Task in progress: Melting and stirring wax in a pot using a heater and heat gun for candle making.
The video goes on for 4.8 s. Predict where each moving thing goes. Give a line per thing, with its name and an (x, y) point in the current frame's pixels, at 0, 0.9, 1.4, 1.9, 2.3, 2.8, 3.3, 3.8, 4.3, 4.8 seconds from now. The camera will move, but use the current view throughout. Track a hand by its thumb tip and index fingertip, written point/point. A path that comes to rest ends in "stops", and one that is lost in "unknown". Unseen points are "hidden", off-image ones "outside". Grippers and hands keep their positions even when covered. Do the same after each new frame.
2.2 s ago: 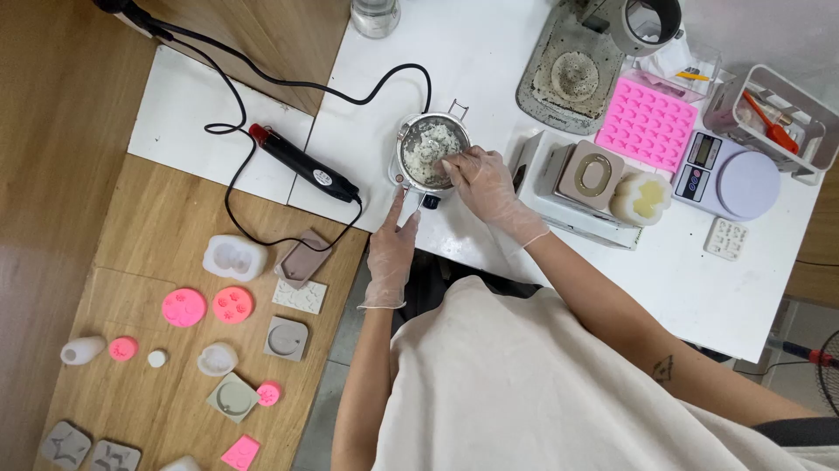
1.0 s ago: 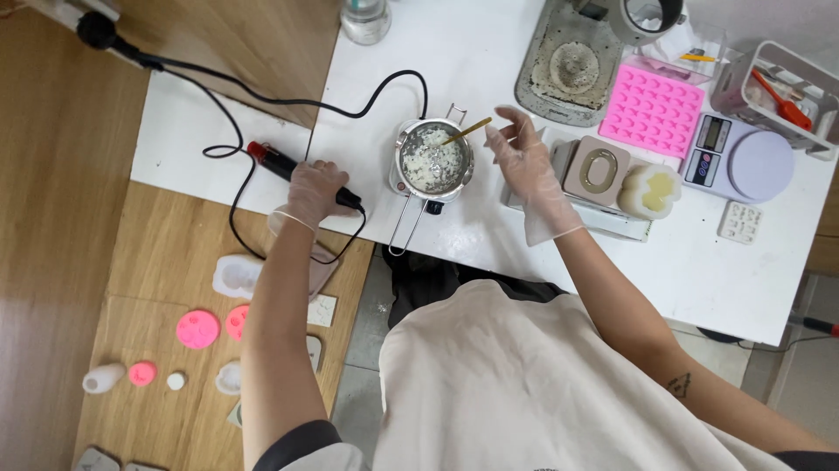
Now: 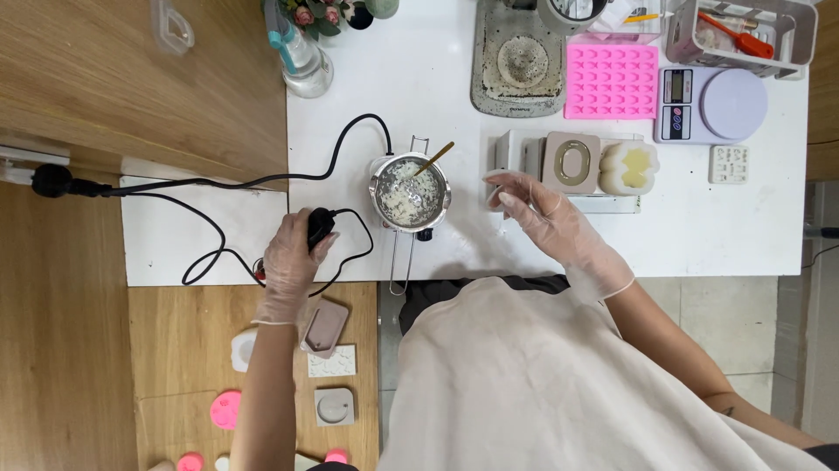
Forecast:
black heat gun with red tip: (296, 243) (305, 399) (402, 356) (454, 187) (443, 182) (437, 175) (430, 183) (429, 182) (430, 177) (431, 174)
left hand: (337, 235)/(307, 208) (295, 385)/(216, 394) (479, 390)/(348, 318) (215, 240)/(171, 214) (267, 266)/(256, 223) (274, 264)/(282, 228) (272, 264)/(280, 228) (270, 265)/(278, 230) (267, 266)/(275, 243) (249, 271)/(260, 246)
right hand: (501, 198)/(489, 180) (452, 341)/(466, 312) (389, 268)/(379, 251) (423, 203)/(423, 174) (409, 198)/(417, 177) (402, 175)/(418, 162) (395, 186)/(414, 165) (391, 189)/(414, 162) (392, 188)/(409, 169) (406, 190)/(420, 172)

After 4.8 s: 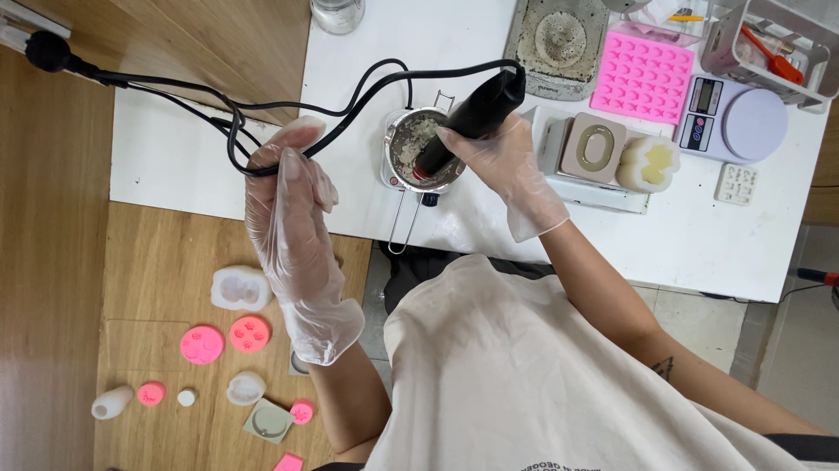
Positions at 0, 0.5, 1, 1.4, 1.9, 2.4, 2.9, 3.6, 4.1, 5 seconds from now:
black heat gun with red tip: (472, 120) (479, 117) (478, 117) (477, 113) (482, 110) (480, 108) (469, 118) (467, 122) (452, 122) (456, 126)
left hand: (286, 155)/(300, 133) (277, 153)/(291, 131) (266, 160)/(274, 150) (254, 158)/(274, 134) (254, 163)/(272, 139) (275, 163)/(286, 161) (273, 164)/(284, 154) (299, 206)/(314, 184) (307, 238)/(319, 209) (312, 271)/(323, 244)
right hand: (439, 137)/(457, 122) (451, 136)/(469, 121) (451, 141)/(469, 125) (453, 138)/(470, 122) (456, 132)/(477, 114) (454, 123)/(467, 103) (436, 131)/(449, 113) (438, 140)/(454, 121) (425, 144)/(441, 116) (432, 152)/(448, 126)

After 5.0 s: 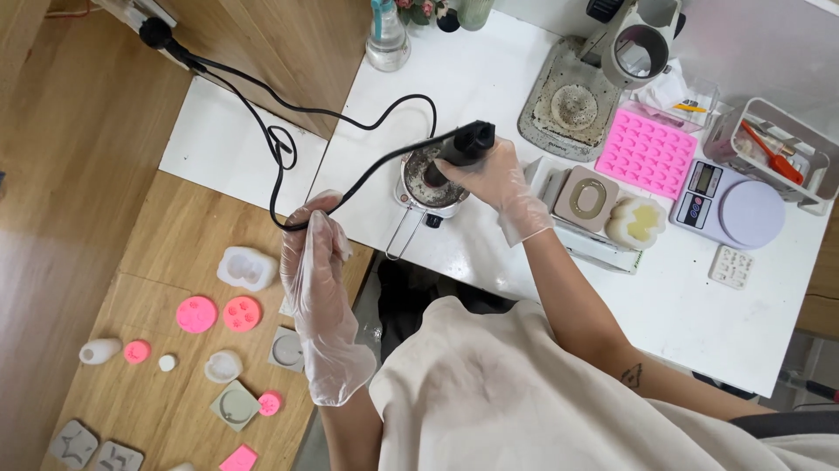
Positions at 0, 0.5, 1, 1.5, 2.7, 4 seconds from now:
left hand: (312, 211)/(326, 194) (300, 217)/(314, 197) (300, 221)/(314, 200) (312, 225)/(325, 205) (325, 216)/(339, 199) (298, 202)/(322, 232)

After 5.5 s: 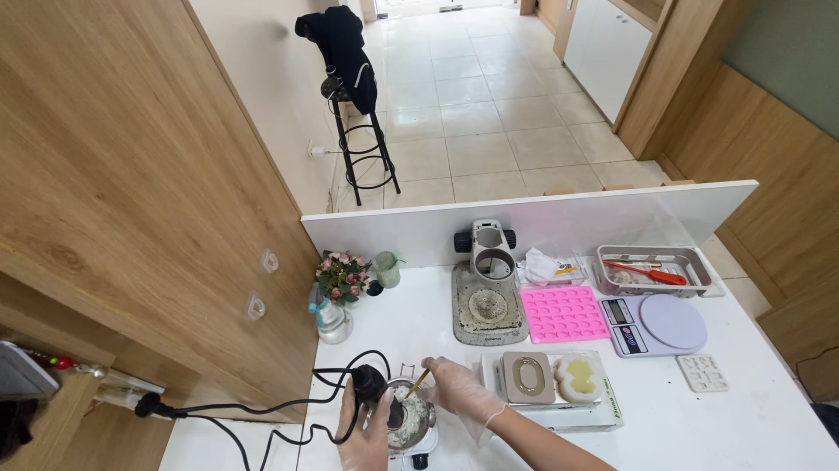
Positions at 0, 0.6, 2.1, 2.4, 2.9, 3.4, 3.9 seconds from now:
black heat gun with red tip: (376, 395) (350, 420) (338, 420) (337, 418) (339, 414) (343, 412) (326, 420)
thin gold stirring spoon: (416, 385) (399, 391) (401, 393) (405, 393) (411, 406) (410, 420) (410, 415)
left hand: (390, 399)/(355, 380) (364, 415)/(324, 404) (356, 414)/(312, 408) (354, 412)/(310, 406) (358, 413)/(315, 405) (360, 416)/(322, 404) (344, 421)/(309, 408)
right hand: (424, 396)/(427, 367) (400, 389)/(395, 380) (414, 390)/(424, 385) (420, 391)/(426, 385) (424, 401)/(434, 398) (427, 413)/(429, 411) (427, 406)/(426, 408)

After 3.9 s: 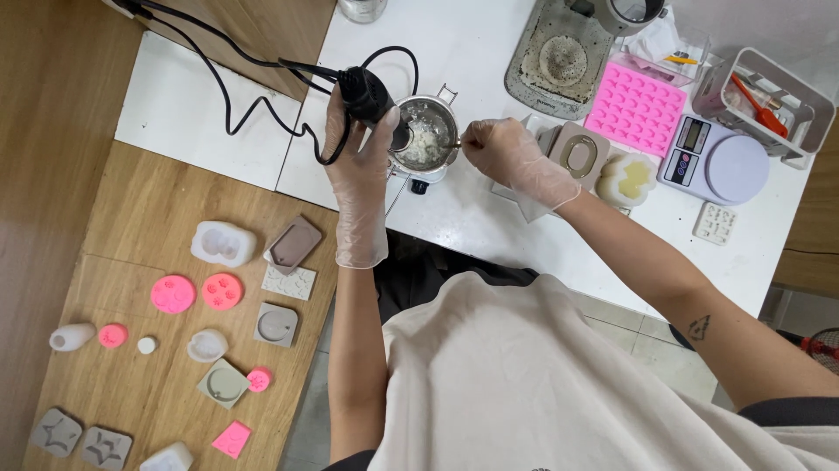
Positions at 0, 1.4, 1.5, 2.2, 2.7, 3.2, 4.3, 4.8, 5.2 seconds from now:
black heat gun with red tip: (372, 105) (374, 101) (377, 103) (377, 99) (383, 96) (382, 97) (381, 158) (379, 153) (379, 151)
thin gold stirring spoon: (448, 147) (444, 118) (445, 117) (441, 152) (440, 160) (437, 157) (446, 158) stops
left hand: (395, 117)/(354, 79) (398, 114)/(354, 75) (398, 114)/(354, 75) (400, 111)/(360, 69) (405, 110)/(365, 70) (406, 108)/(367, 71) (401, 165)/(352, 168) (401, 158)/(349, 160) (401, 157)/(349, 157)
right hand: (472, 146)/(468, 148) (468, 113)/(464, 115) (468, 114)/(463, 115) (457, 150)/(470, 158) (467, 159)/(476, 167) (459, 160)/(466, 165) (473, 174)/(474, 172) stops

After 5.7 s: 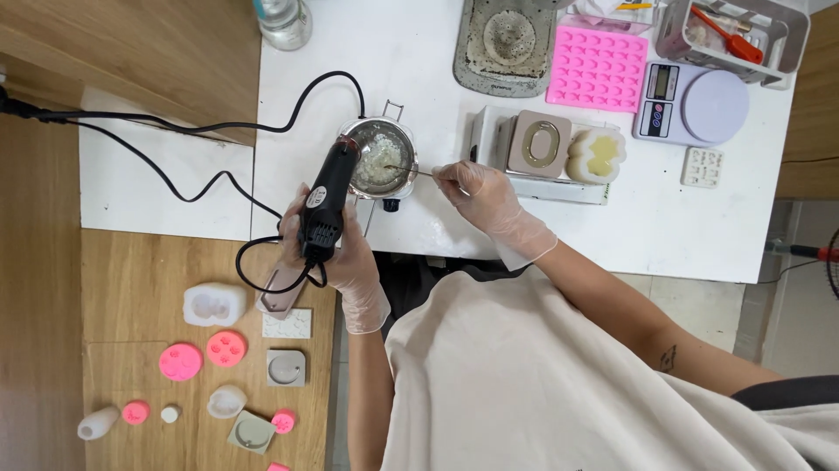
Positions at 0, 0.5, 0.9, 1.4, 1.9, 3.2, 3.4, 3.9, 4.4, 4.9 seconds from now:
black heat gun with red tip: (330, 196) (332, 194) (333, 190) (332, 173) (333, 169) (344, 143) (344, 140) (342, 139) (345, 142) (353, 140)
left hand: (348, 200)/(295, 217) (351, 199)/(297, 215) (349, 194)/(296, 209) (347, 175)/(290, 189) (349, 166)/(296, 178) (362, 138)/(309, 131) (367, 132)/(310, 124) (361, 133)/(308, 124) (365, 136)/(308, 125) (376, 137)/(319, 122)

